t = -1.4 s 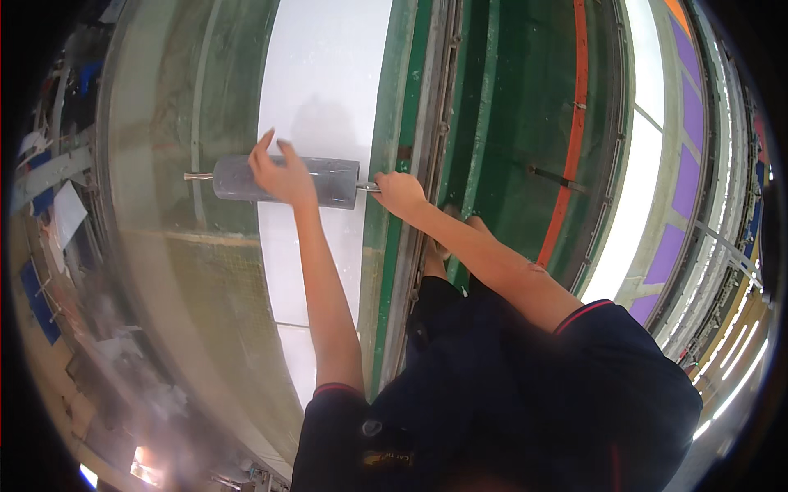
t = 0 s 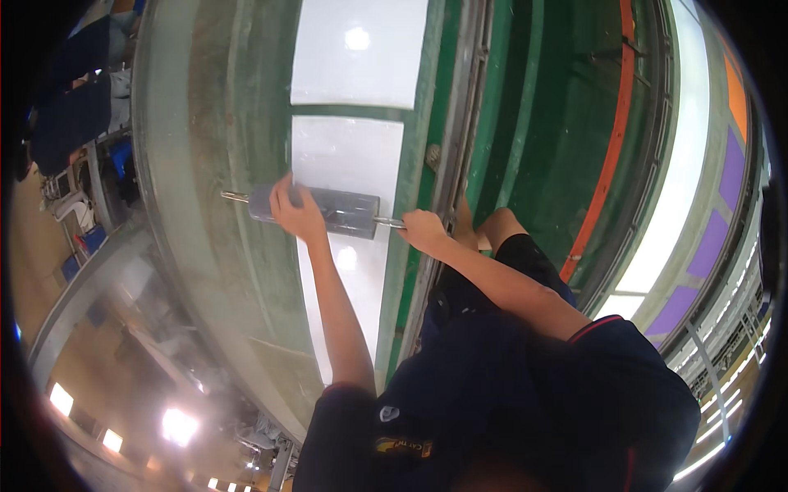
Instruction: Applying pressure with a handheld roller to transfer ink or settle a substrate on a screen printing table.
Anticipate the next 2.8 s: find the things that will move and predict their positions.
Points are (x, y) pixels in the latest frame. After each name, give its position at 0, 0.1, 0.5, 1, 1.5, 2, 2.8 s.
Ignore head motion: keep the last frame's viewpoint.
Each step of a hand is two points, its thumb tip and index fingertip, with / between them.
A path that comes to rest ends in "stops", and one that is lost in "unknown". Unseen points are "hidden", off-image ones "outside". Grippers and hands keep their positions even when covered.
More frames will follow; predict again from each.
gray roller with metal handles: (314, 210) (310, 200) (303, 135) (328, 11) outside outside hidden
left hand: (301, 184)/(293, 174) (293, 188)/(283, 180) (307, 44)/(299, 42) outside outside unknown
right hand: (400, 231)/(409, 229) (400, 219)/(409, 216) (402, 146)/(414, 144) (427, 38)/(438, 37) outside outside unknown

